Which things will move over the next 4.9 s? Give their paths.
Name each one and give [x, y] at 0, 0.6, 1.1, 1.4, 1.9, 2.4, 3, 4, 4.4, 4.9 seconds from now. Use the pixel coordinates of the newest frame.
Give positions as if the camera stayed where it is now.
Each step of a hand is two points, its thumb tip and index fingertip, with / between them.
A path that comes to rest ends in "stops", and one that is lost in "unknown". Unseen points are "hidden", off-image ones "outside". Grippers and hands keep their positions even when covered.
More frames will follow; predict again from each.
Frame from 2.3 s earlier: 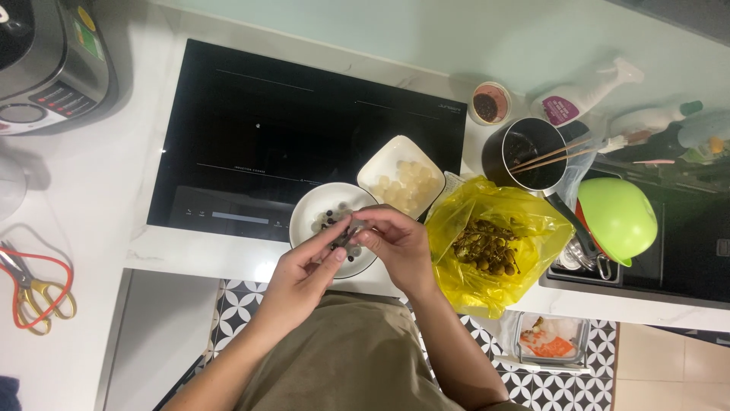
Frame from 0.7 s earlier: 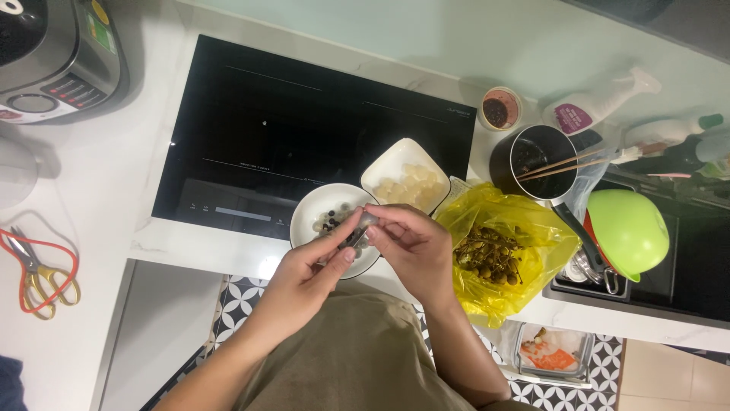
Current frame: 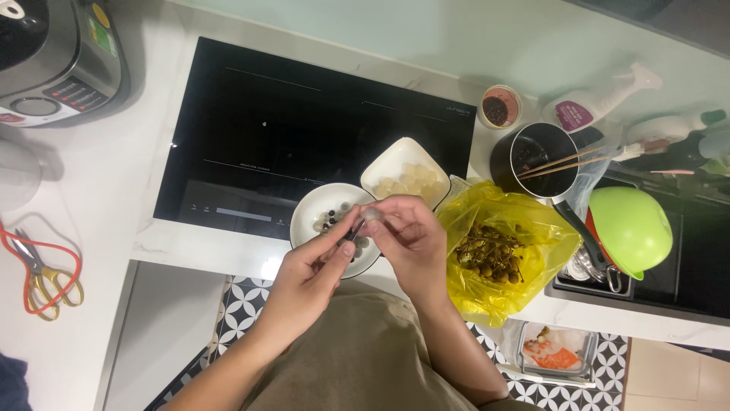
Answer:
small metal knife: [352, 231] [356, 238] [362, 234] [357, 236] [359, 235] [349, 234] [353, 234] [318, 237] [323, 234] [327, 233]
peeled longan fruit: [372, 215] [371, 223] [373, 222] [375, 218] [373, 224] [366, 222] [369, 221] [333, 225] [337, 220] [340, 220]
left hand: [351, 253]/[360, 213] [356, 256]/[369, 216] [362, 256]/[367, 214] [355, 254]/[365, 212] [357, 255]/[365, 222] [349, 249]/[362, 206] [351, 253]/[359, 217] [321, 250]/[327, 210] [324, 244]/[332, 211] [327, 240]/[334, 212]
right hand: [368, 230]/[377, 206] [371, 238]/[374, 213] [367, 232]/[372, 212] [370, 234]/[373, 209] [369, 236]/[369, 214] [373, 230]/[367, 211] [367, 233]/[365, 211] [339, 223]/[340, 207] [344, 223]/[345, 199] [345, 226]/[351, 200]

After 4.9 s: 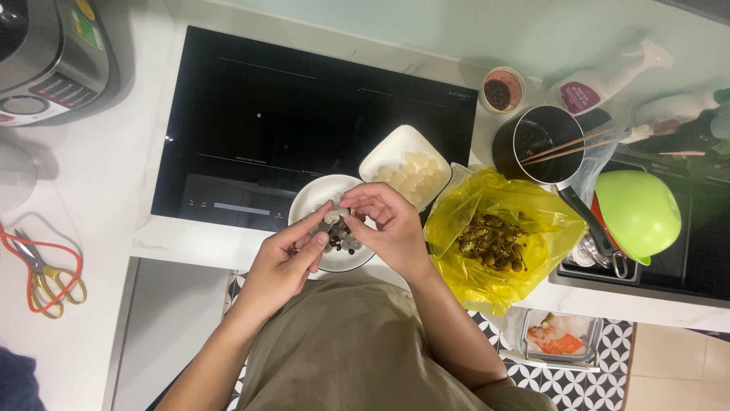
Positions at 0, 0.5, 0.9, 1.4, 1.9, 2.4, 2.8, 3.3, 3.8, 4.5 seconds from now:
small metal knife: [321, 228] [316, 237] [299, 232] [278, 226] [286, 227] [321, 228] [341, 236] [346, 225] [342, 228] [351, 228]
peeled longan fruit: hidden hidden hidden hidden hidden [346, 214] [357, 218] [357, 214] [363, 210] [365, 212]
left hand: [321, 236]/[328, 207] [320, 248]/[325, 212] [312, 244]/[302, 206] [277, 235]/[266, 207] [288, 234]/[282, 209] [318, 241]/[325, 210] [339, 253]/[347, 215] [344, 249]/[351, 212] [340, 246]/[350, 206] [352, 248]/[359, 209]
right hand: [339, 221]/[344, 195] [344, 222]/[330, 209] [372, 182]/[377, 166] [389, 175]/[379, 169] [340, 216]/[324, 203] [352, 216]/[339, 198] [355, 233]/[355, 207] [352, 230]/[357, 204] [361, 229]/[362, 199] [358, 226]/[367, 201]

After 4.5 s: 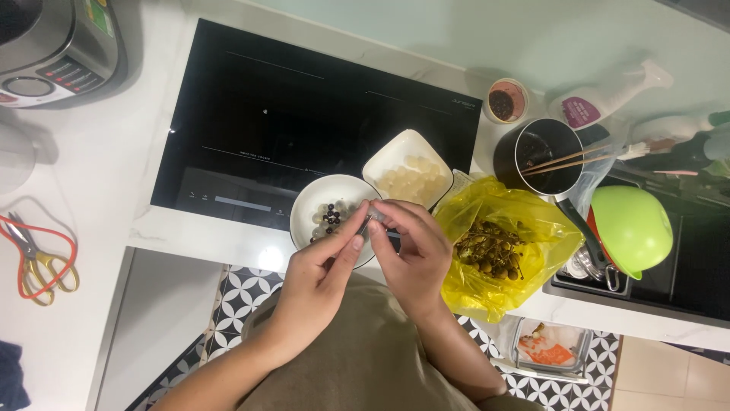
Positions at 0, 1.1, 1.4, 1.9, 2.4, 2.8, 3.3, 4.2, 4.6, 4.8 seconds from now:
left hand: [362, 249]/[369, 211] [358, 254]/[370, 213] [359, 255]/[368, 214] [364, 248]/[371, 209] [363, 253]/[370, 208] [363, 250]/[373, 209] [363, 255]/[369, 208] [349, 245]/[359, 206] stops
right hand: [367, 227]/[378, 203] [379, 233]/[376, 203] [375, 234]/[372, 207] [372, 223]/[372, 202] [376, 229]/[382, 202] [372, 227]/[379, 207] [377, 229]/[380, 199] [378, 217]/[374, 198] [376, 223]/[371, 204] [379, 223]/[377, 197]

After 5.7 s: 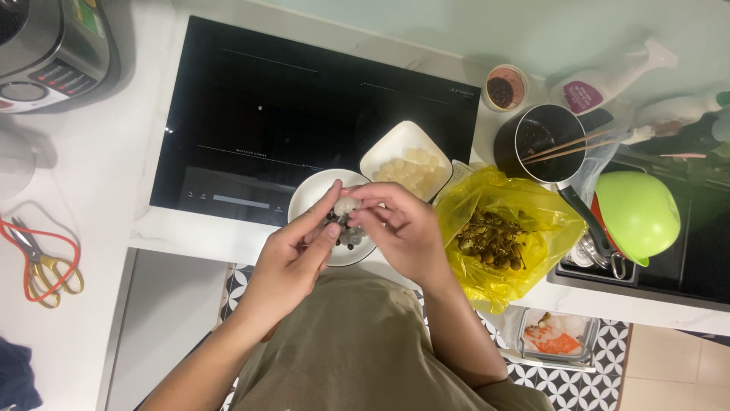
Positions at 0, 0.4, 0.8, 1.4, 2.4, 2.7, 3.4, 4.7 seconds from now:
small metal knife: [335, 219] [330, 222] [330, 219] [331, 223] [271, 215] [285, 214] [340, 221] [361, 213]
peeled longan fruit: hidden hidden hidden hidden hidden hidden [359, 203] [384, 197]
left hand: [330, 230]/[337, 187] [330, 232]/[338, 196] [331, 227]/[336, 193] [336, 238]/[340, 198] [271, 226]/[261, 195] [287, 223]/[279, 189] [340, 243]/[347, 206] [360, 236]/[369, 188]
right hand: [353, 211]/[349, 193] [356, 207]/[349, 196] [345, 211]/[354, 194] [342, 229]/[343, 197] [368, 168]/[362, 167] [333, 206]/[324, 198] [364, 216]/[366, 198] [382, 216]/[388, 187]

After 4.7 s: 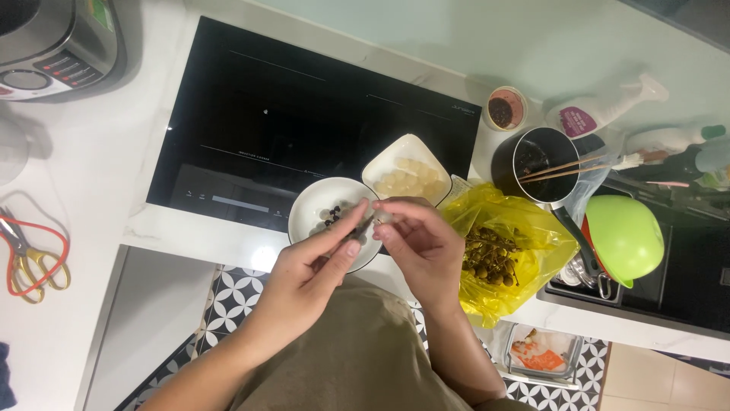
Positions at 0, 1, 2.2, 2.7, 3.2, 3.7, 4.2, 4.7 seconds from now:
small metal knife: [359, 232] [365, 235] [367, 238] [372, 232] [366, 235] [371, 233] [361, 231] [330, 218]
peeled longan fruit: [382, 216] [383, 215] [383, 221] [388, 219] [385, 215] [386, 219] [377, 215] [340, 212]
left hand: [357, 255]/[368, 207] [361, 259]/[372, 211] [367, 262]/[375, 215] [370, 255]/[377, 218] [365, 256]/[372, 211] [366, 255]/[377, 219] [359, 252]/[368, 213] [326, 235]/[332, 201]
right hand: [379, 235]/[386, 206] [382, 233]/[388, 205] [381, 238]/[388, 211] [378, 234]/[388, 210] [379, 230]/[383, 205] [380, 235]/[385, 209] [373, 231]/[384, 209] [356, 236]/[344, 217]

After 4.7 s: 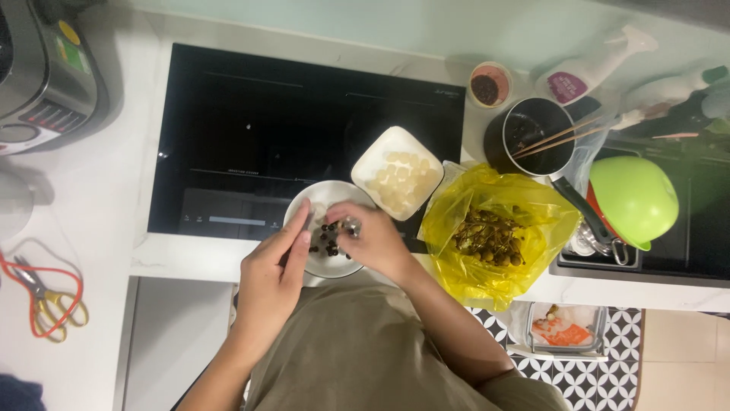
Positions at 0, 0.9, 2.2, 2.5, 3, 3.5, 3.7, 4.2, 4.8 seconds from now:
small metal knife: [308, 220] [262, 229] [321, 233] [321, 237] [330, 239] [331, 229] [332, 229] [333, 237] [336, 228]
left hand: [306, 238]/[307, 203] [262, 238]/[260, 215] [316, 249]/[322, 217] [322, 257]/[326, 218] [327, 264]/[336, 220] [332, 251]/[334, 212] [330, 250]/[338, 210] [333, 261]/[341, 216] [333, 252]/[341, 209]
right hand: [343, 235]/[327, 216] [367, 154]/[376, 160] [346, 223]/[342, 206] [341, 232]/[334, 208] [342, 239]/[336, 212] [339, 232]/[342, 206] [342, 229]/[348, 196] [348, 234]/[345, 209] [342, 229]/[362, 195]

